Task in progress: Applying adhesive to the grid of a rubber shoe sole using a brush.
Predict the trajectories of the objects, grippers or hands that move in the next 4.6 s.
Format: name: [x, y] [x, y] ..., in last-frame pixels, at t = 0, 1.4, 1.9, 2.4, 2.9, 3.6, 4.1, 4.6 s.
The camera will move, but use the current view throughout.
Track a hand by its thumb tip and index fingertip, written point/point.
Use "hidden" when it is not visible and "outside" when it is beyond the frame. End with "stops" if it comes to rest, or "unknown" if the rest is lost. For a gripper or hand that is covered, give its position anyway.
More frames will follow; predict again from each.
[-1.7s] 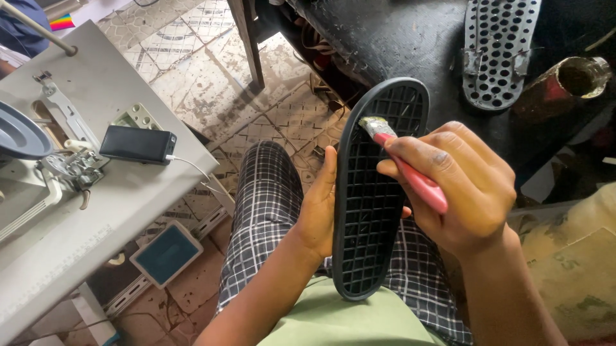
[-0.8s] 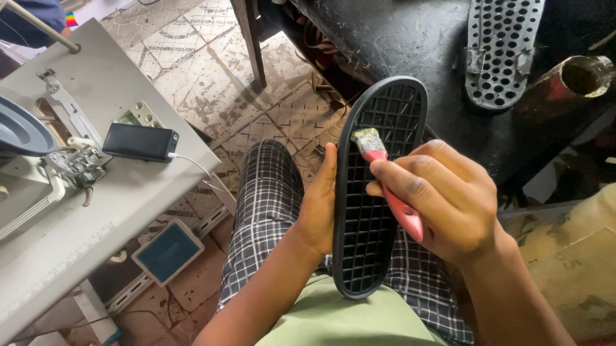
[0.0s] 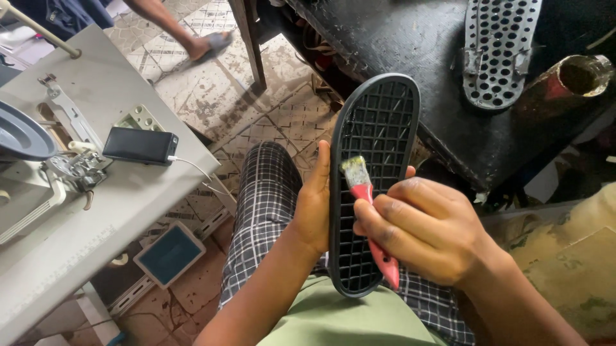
black rubber grid sole: [370, 185] [371, 188] [364, 177] [363, 176] [361, 177] [358, 174] [367, 178] [367, 178]
red-handled glue brush: [371, 221] [370, 197] [362, 253] [359, 251] [358, 242] [465, 196] [404, 187] [379, 184]
left hand: [315, 148]/[381, 153] [319, 147]/[363, 161] [311, 134]/[380, 132] [309, 133]/[381, 127] [308, 134]/[376, 129] [304, 131]/[372, 122] [313, 137]/[365, 143] [315, 138]/[366, 142]
right hand: [355, 226]/[358, 205] [361, 208]/[359, 186] [356, 263]/[351, 243] [356, 261]/[349, 244] [345, 251]/[348, 235] [440, 185]/[459, 169] [371, 184]/[386, 170] [357, 186]/[364, 172]

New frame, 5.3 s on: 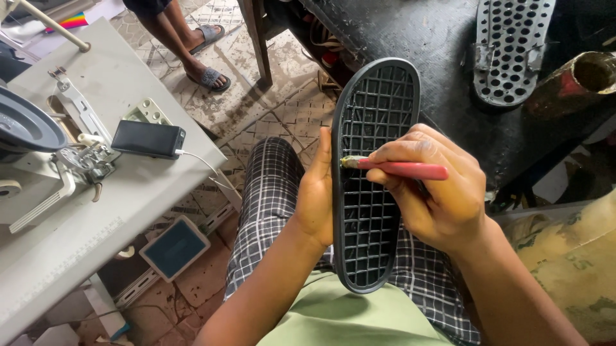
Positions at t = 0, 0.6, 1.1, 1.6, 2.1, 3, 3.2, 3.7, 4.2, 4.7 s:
black rubber grid sole: [372, 174] [373, 173] [374, 175] [366, 170] [361, 166] [362, 167] [364, 169] [352, 164] [365, 171] [373, 179]
red-handled glue brush: [393, 167] [408, 173] [408, 177] [411, 174] [383, 183] [417, 183] [426, 167] [405, 189] [434, 135] [457, 146]
left hand: [320, 131]/[374, 145] [321, 130]/[377, 139] [326, 139]/[375, 145] [318, 134]/[372, 135] [318, 136]/[374, 140] [313, 130]/[375, 128] [316, 131]/[379, 131] [309, 131]/[360, 134] [322, 136]/[369, 129] [318, 134]/[380, 128]
right hand: [365, 168]/[380, 158] [377, 170]/[392, 153] [376, 170]/[396, 150] [391, 166]/[395, 155] [370, 178]/[372, 167] [400, 174]/[404, 170] [399, 171]/[407, 162] [373, 217]/[383, 192] [398, 158]/[411, 134] [432, 160]/[442, 142]

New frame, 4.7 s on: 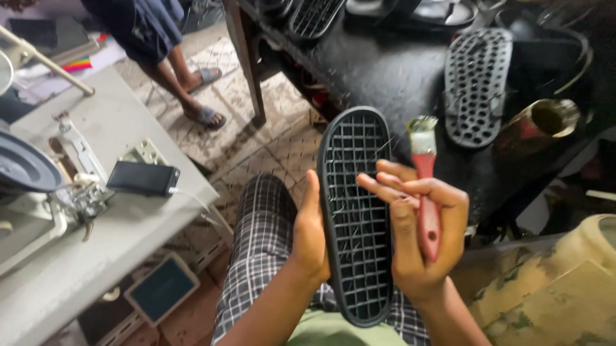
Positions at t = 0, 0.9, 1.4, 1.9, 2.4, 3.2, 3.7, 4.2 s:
red-handled glue brush: [425, 187] [417, 211] [423, 207] [390, 205] [372, 233] [364, 251] [356, 269] [354, 277]
left hand: [307, 174]/[363, 168] [307, 176]/[368, 176] [311, 178]/[367, 179] [318, 178]/[366, 187] [320, 178]/[361, 191] [318, 171]/[364, 179] [316, 173]/[372, 170] [316, 174]/[373, 172]
right hand: [405, 200]/[413, 185] [409, 209]/[392, 203] [410, 208]/[404, 196] [368, 203]/[371, 188] [351, 230]/[351, 204] [358, 252]/[346, 221] [358, 275]/[340, 248] [356, 280]/[339, 256]

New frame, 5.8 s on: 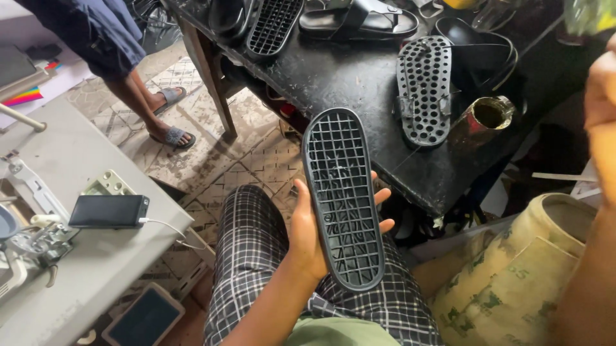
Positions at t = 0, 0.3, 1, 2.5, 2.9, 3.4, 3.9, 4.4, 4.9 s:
black rubber grid sole: [344, 199] [335, 201] [319, 198] [320, 196] [330, 201] [315, 195] [304, 192] [297, 189] [294, 190]
red-handled glue brush: hidden hidden [354, 249] [334, 214] [337, 195] [355, 181] [368, 185] [361, 191] [355, 185]
left hand: [294, 180]/[357, 167] [283, 182]/[349, 166] [272, 181]/[330, 165] [274, 185]/[324, 177] [285, 186]/[330, 196] [269, 180]/[324, 175] [257, 183]/[320, 164] [251, 186]/[313, 166] [247, 186]/[312, 167]

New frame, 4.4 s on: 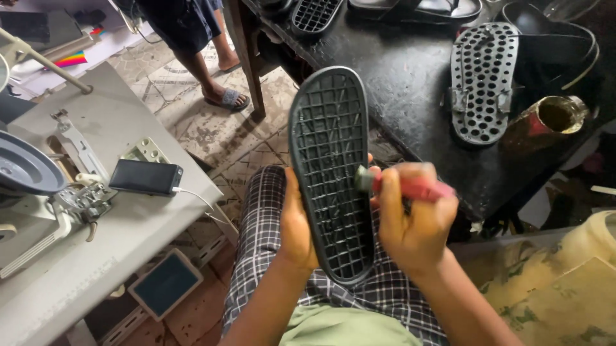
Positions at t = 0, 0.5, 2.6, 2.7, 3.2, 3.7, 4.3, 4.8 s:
black rubber grid sole: [334, 175] [330, 176] [363, 196] [374, 199] [373, 202] [369, 199] [369, 199] [376, 198]
red-handled glue brush: [404, 185] [398, 179] outside outside [567, 111] outside [611, 111] hidden
left hand: [286, 167]/[353, 153] [283, 166]/[352, 155] [320, 170]/[385, 166] [331, 171]/[398, 171] [331, 177]/[393, 169] [326, 180]/[391, 175] [320, 179]/[380, 170] [329, 179]/[396, 183]
right hand: [385, 178]/[383, 185] [376, 179]/[375, 187] outside outside [567, 100]/[575, 106] outside outside unknown

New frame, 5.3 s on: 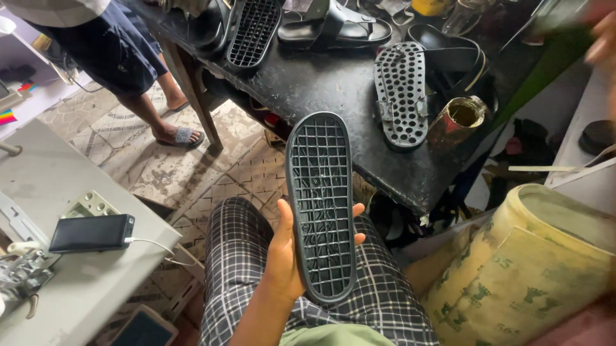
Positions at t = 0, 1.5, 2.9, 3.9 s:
black rubber grid sole: [321, 207] [324, 195] [318, 183] [323, 181]
red-handled glue brush: hidden [536, 34] [338, 247] [332, 245]
left hand: [277, 201]/[337, 192] [288, 189]/[337, 176] [279, 188]/[331, 181] [282, 188]/[314, 197]

